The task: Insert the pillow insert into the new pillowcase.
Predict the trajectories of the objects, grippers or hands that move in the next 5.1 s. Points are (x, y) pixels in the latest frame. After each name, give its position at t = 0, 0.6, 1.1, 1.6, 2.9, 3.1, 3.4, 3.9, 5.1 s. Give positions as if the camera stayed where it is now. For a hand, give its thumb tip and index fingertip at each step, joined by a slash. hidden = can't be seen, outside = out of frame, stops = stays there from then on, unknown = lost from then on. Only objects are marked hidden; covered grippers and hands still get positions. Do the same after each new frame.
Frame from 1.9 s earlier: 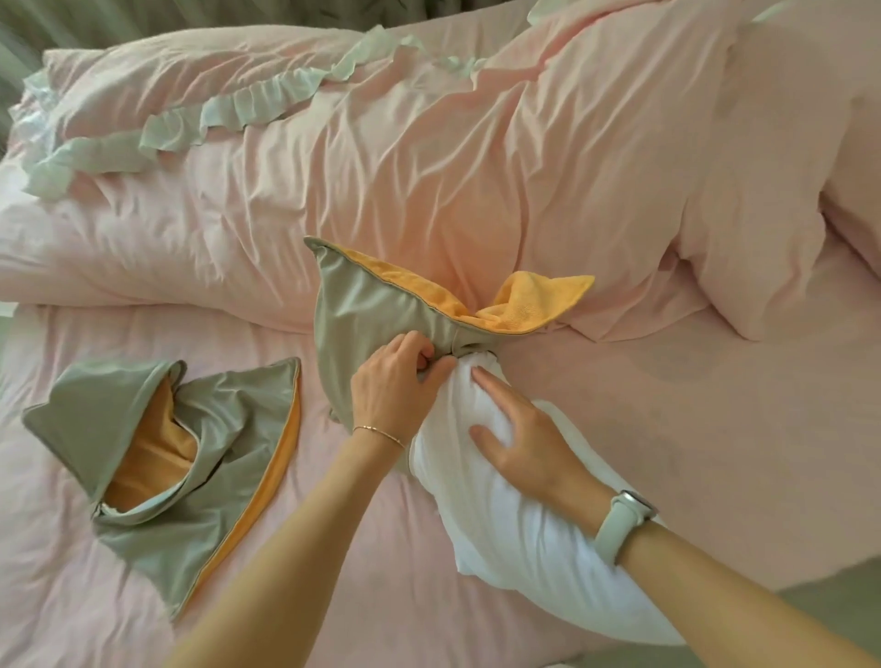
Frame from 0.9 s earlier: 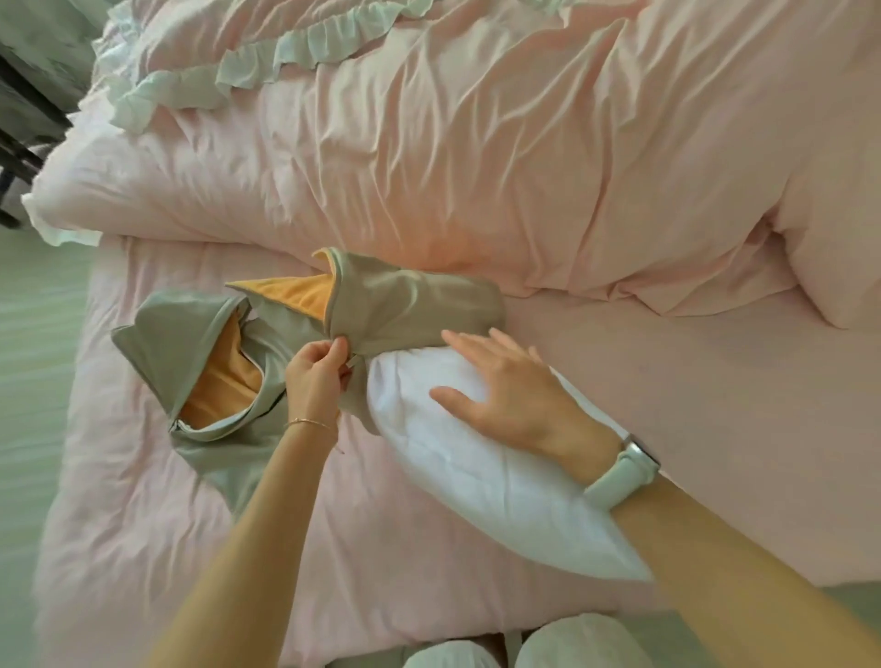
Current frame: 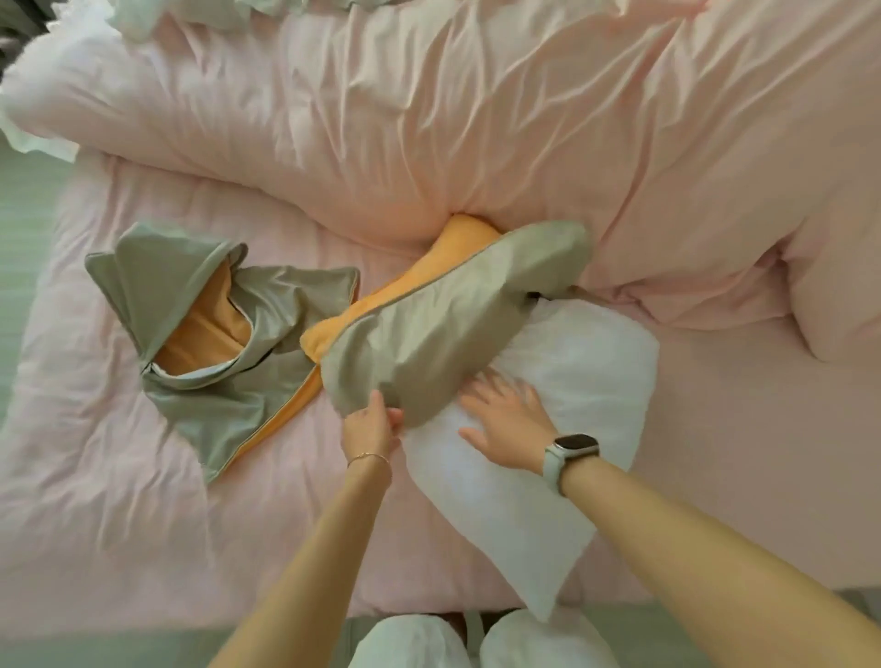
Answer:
white pillow insert: (537, 441) (536, 422) (552, 407) (550, 433) (552, 441) (551, 440) (541, 452) (515, 475) (162, 536)
green and orange pillowcase: (440, 317) (450, 306) (451, 330) (451, 342) (479, 321) (455, 319) (439, 334) (439, 307) (173, 304)
left hand: (377, 393)/(401, 413) (433, 369)/(428, 373) (436, 421)/(444, 432) (509, 361)/(525, 353) (551, 334)/(550, 334) (552, 302)/(551, 273) (492, 293)/(491, 266) (464, 351)/(453, 348) (94, 381)/(101, 380)
right hand: (461, 420)/(453, 379) (470, 450)/(453, 418) (444, 408)/(437, 382) (541, 349)/(547, 311) (585, 332)/(589, 316) (576, 345)/(588, 362) (540, 345)/(538, 369) (513, 375)/(491, 363) (139, 459)/(159, 406)

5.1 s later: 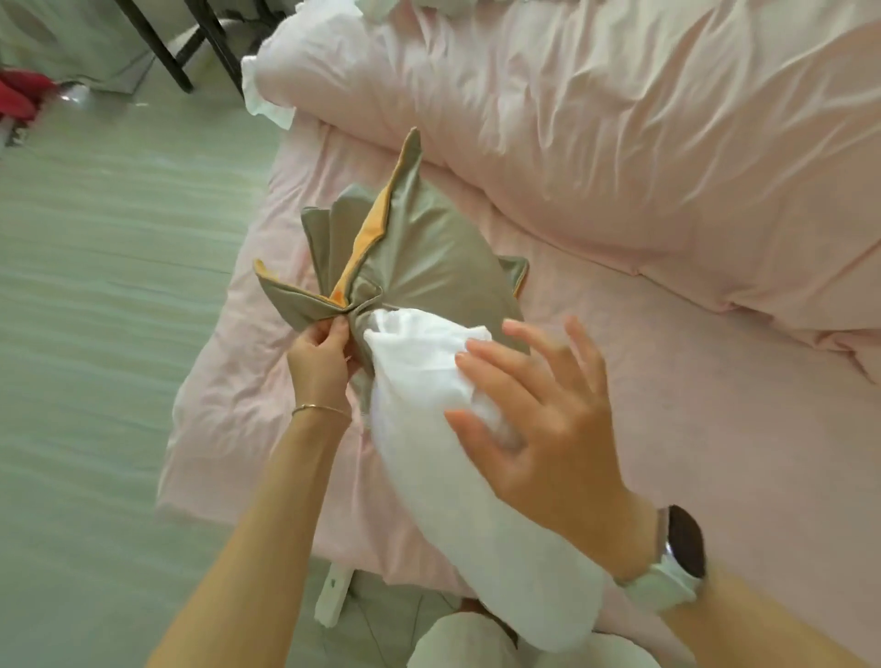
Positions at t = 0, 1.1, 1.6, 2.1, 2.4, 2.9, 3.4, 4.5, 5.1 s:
white pillow insert: (461, 468) (417, 499) (448, 505) outside (779, 430) (722, 413) (678, 420) (476, 406) (463, 391)
green and orange pillowcase: (420, 262) (391, 285) (440, 273) outside (718, 247) (695, 242) (683, 236) (641, 379) (619, 360)
left hand: (342, 317)/(354, 317) (328, 367)/(327, 349) (401, 330)/(407, 320) (749, 236)/(775, 228) (617, 358)/(631, 365) (611, 352)/(608, 344) (575, 364)/(564, 336) (561, 308)/(546, 319) (465, 295)/(443, 279)
right hand: (454, 393)/(459, 349) (353, 414)/(345, 350) (442, 372)/(424, 341) (834, 257)/(790, 213) (641, 431)/(646, 381) (708, 381)/(685, 351) (631, 301)/(624, 318) (596, 308)/(593, 317) (554, 280)/(549, 285)

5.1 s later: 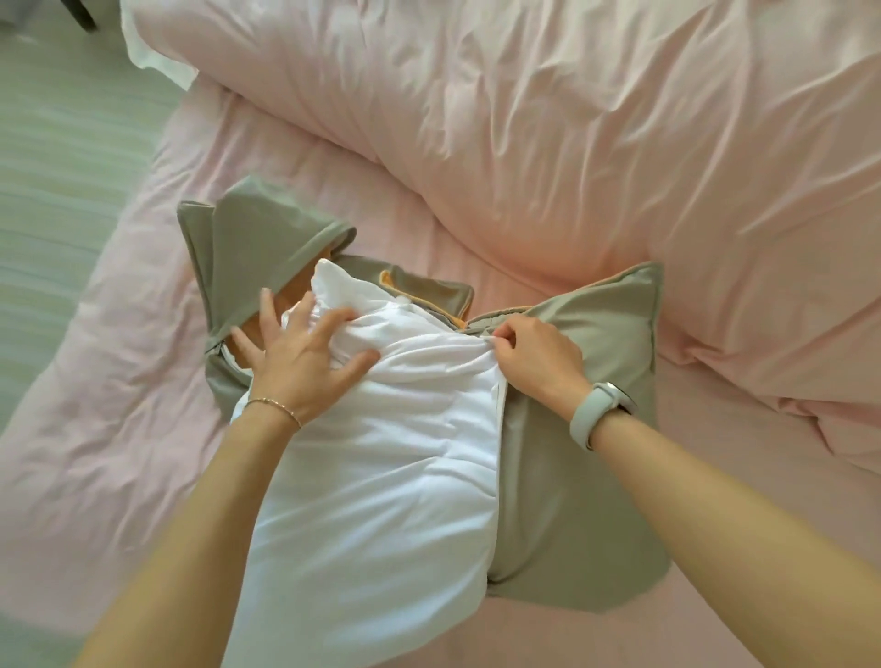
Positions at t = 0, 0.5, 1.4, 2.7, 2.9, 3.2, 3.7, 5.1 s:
white pillow insert: (372, 475) (397, 515) (382, 516) (539, 599) (513, 573) (521, 569) (516, 559) (669, 633)
green and orange pillowcase: (571, 455) (585, 457) (575, 461) (623, 370) (631, 380) (632, 387) (622, 382) outside
left hand: (381, 347)/(358, 317) (511, 418)/(515, 362) (453, 405)/(412, 339) (564, 460)/(547, 442) (519, 376)/(525, 369) (547, 373)/(544, 367) (520, 355)/(519, 379) (736, 413)/(727, 419)
right hand: (498, 330)/(492, 334) (526, 342)/(517, 353) (476, 327)/(476, 298) (589, 458)/(580, 417) (572, 455)/(557, 433) (590, 477)/(568, 458) (573, 457)/(550, 438) (727, 390)/(762, 365)

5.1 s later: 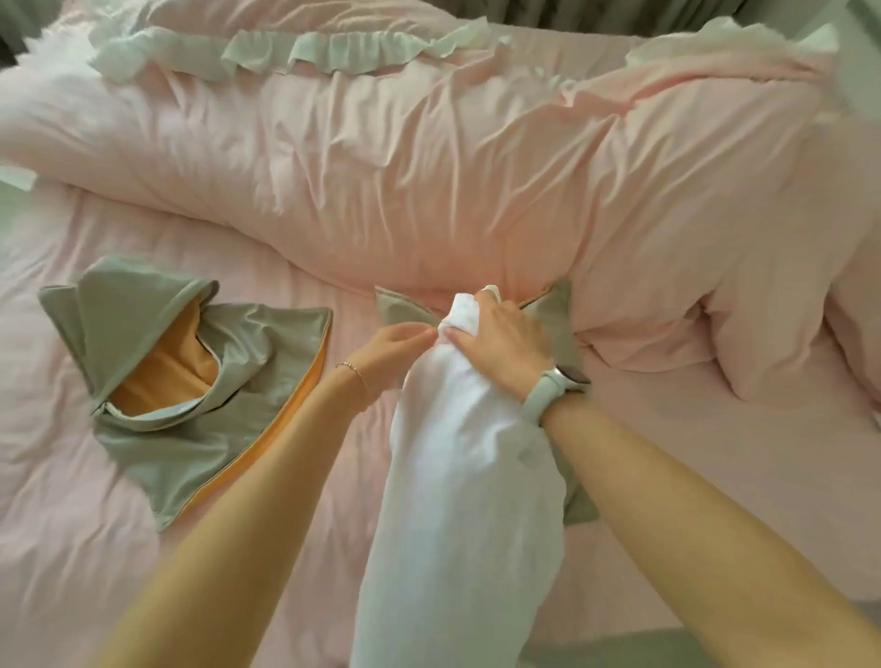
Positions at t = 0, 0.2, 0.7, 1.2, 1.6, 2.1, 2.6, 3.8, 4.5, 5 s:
white pillow insert: (461, 482) (377, 475) (378, 458) (397, 367) (375, 362) (378, 362) (388, 345) (410, 388) (465, 461) (511, 507)
green and orange pillowcase: (551, 351) (516, 403) (506, 392) (481, 504) (469, 506) (464, 505) (454, 505) (491, 520) (474, 592) (421, 446)
left hand: (446, 331)/(453, 339) (377, 381)/(345, 349) (342, 467)/(281, 466) (374, 369)/(361, 354) (357, 478)/(356, 472) (353, 465)/(356, 467) (372, 430)/(378, 435) (391, 481)/(395, 481) (371, 467)/(376, 487) (370, 433)/(374, 444)
right hand: (451, 322)/(478, 305) (453, 352)/(453, 335) (475, 433)/(480, 437) (454, 456)/(447, 452) (381, 463)/(356, 432) (381, 462)/(393, 449) (400, 431)/(407, 400) (309, 386)/(303, 351) (424, 451)/(426, 401) (473, 511)/(474, 488)

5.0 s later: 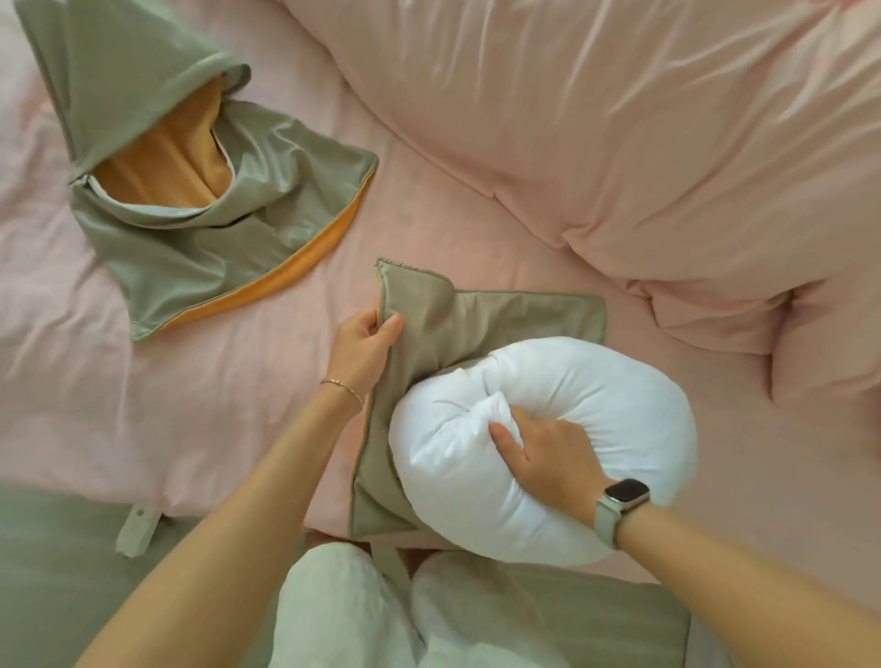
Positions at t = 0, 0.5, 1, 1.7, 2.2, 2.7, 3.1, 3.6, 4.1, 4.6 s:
white pillow insert: (544, 441) (549, 422) (543, 458) (528, 413) (553, 395) (521, 378) (514, 351) (523, 338) (517, 325) (520, 310)
green and orange pillowcase: (447, 344) (428, 347) (455, 356) (450, 356) (457, 505) (448, 499) (448, 469) (464, 462) (456, 458) (455, 451)
left hand: (401, 310)/(398, 325) (443, 366)/(448, 374) (434, 385)/(433, 387) (449, 351)/(436, 359) (460, 362)/(438, 338) (423, 355)/(419, 345) (415, 332)/(413, 326) (410, 320)/(402, 306) (412, 310)/(415, 316) (419, 302)/(418, 309)
right hand: (499, 431)/(493, 406) (482, 414)/(489, 389) (486, 455)/(502, 448) (454, 364)/(479, 377) (472, 349)/(475, 337) (439, 442)/(436, 384) (435, 384)/(434, 370) (453, 333)/(435, 319) (447, 404)/(435, 363) (414, 362)/(405, 339)

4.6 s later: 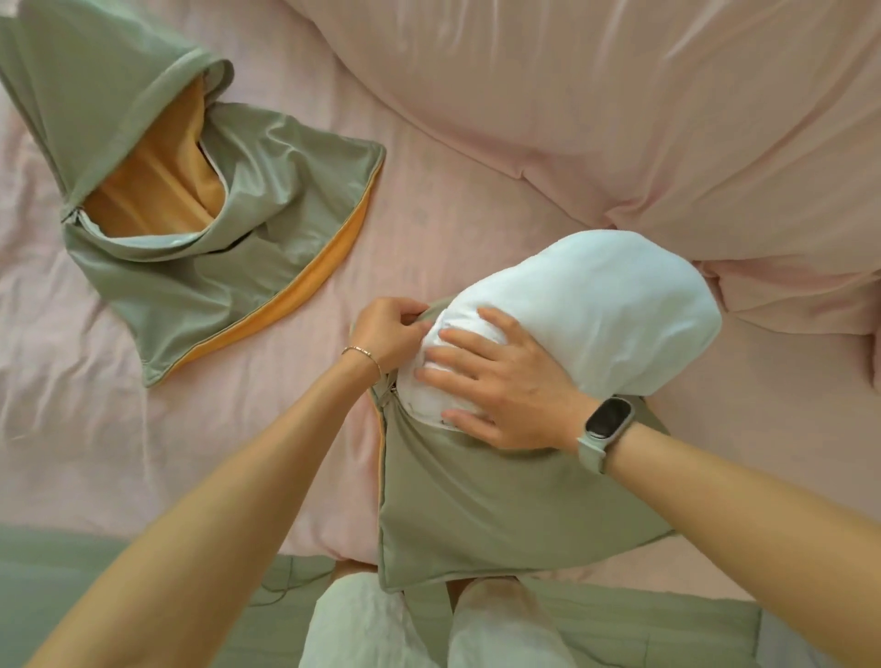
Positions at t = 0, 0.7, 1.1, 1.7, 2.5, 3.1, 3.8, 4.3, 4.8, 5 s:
white pillow insert: (564, 331) (562, 378) (567, 368) (560, 350) (572, 454) (625, 513) (591, 514) (531, 456) (566, 448) (564, 464)
green and orange pillowcase: (496, 482) (496, 515) (503, 501) (497, 501) (518, 578) (615, 336) (572, 347) (576, 465) (551, 563) (546, 566)
left hand: (442, 320)/(442, 324) (440, 360)/(449, 356) (446, 369)/(441, 342) (427, 348)/(436, 339) (476, 322)/(469, 342) (630, 373)/(620, 388) (542, 396)/(535, 398) (523, 352)/(535, 367) (529, 338)/(542, 357) (504, 332)/(518, 348)
right hand: (441, 397)/(429, 365) (486, 404)/(487, 395) (473, 367)/(483, 345) (455, 414)/(448, 382) (597, 413)/(583, 394) (651, 502)/(658, 447) (630, 489)/(591, 442) (502, 430)/(497, 394) (720, 368)/(764, 334) (645, 423)/(696, 358)

